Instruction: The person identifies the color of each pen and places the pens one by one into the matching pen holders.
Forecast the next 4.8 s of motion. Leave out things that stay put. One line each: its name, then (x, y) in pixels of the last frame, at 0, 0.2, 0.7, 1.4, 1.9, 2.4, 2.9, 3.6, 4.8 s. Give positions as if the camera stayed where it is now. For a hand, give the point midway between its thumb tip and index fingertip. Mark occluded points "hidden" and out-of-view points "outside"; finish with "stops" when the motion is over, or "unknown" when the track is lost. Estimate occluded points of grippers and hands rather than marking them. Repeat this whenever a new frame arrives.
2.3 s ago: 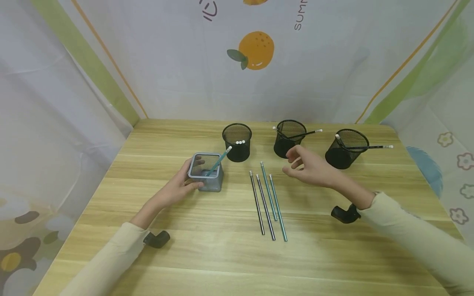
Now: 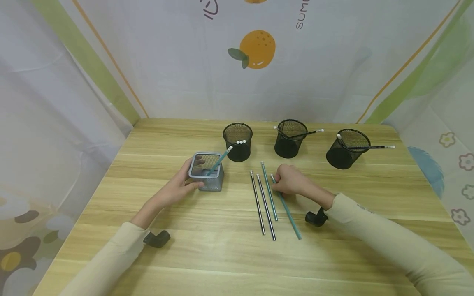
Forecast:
teal pencil with white eraser: (286, 207) (287, 207) (293, 201) (297, 188) (296, 180) (290, 166) (286, 158) (279, 156) (233, 143)
right hand: (277, 187) (276, 187) (279, 179) (286, 165) (286, 157) (287, 147) (288, 141) (283, 140) (238, 128)

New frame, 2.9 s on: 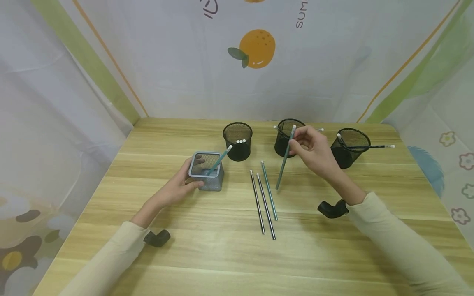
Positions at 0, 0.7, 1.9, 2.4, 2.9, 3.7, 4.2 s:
teal pencil with white eraser: (286, 158) (279, 155) (233, 143) (221, 147) (220, 157) stops
right hand: (288, 141) (282, 139) (238, 127) (221, 136) (231, 129) (269, 134) (281, 141)

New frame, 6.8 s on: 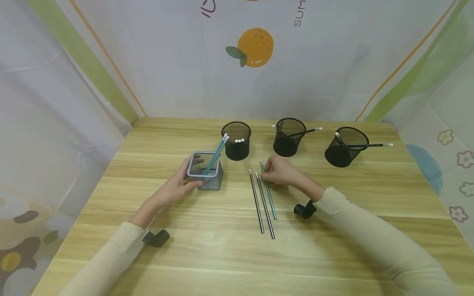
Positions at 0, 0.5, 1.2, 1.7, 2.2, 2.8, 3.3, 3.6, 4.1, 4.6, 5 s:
teal pencil with white eraser: (268, 190) (268, 190) (270, 190) (273, 189) (276, 184) (279, 170) (278, 154) (275, 146) (269, 137) (257, 140) (244, 142)
right hand: (261, 174) (263, 177) (265, 177) (264, 176) (267, 168) (272, 153) (274, 141) (274, 136) (270, 129) (259, 134) (245, 135)

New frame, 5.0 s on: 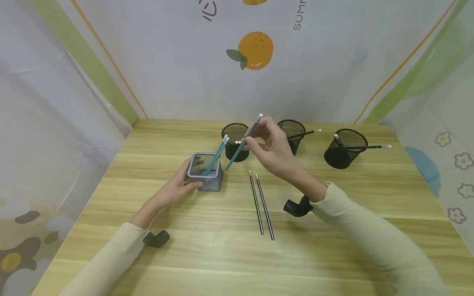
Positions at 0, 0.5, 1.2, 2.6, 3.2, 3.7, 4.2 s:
teal pencil with white eraser: (244, 143) (223, 145) (217, 158) (217, 165) stops
right hand: (245, 136) (225, 137) (215, 148) (265, 154) (266, 171) (262, 177) (259, 181)

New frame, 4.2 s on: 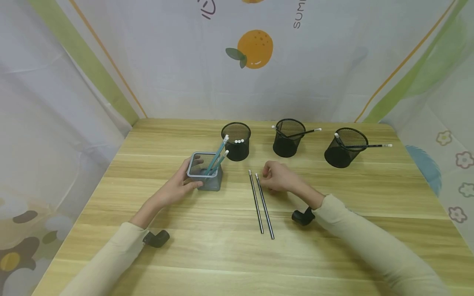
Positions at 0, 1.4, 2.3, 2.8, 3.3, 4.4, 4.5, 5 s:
black and silver striped pencil: (264, 206) (274, 204) (287, 191) (295, 184) (304, 172) (348, 127) (352, 123) (368, 113)
right hand: (259, 180) (261, 184) (276, 169) (286, 162) (297, 151) (353, 108) (357, 103) (374, 97)

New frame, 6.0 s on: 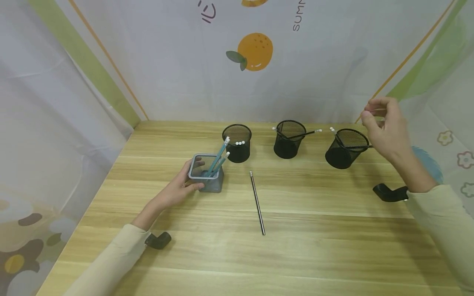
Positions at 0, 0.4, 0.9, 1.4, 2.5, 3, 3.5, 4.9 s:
right hand: (364, 107) (356, 110) (345, 121) (330, 131) (292, 157) (280, 162) (261, 174) (252, 191)

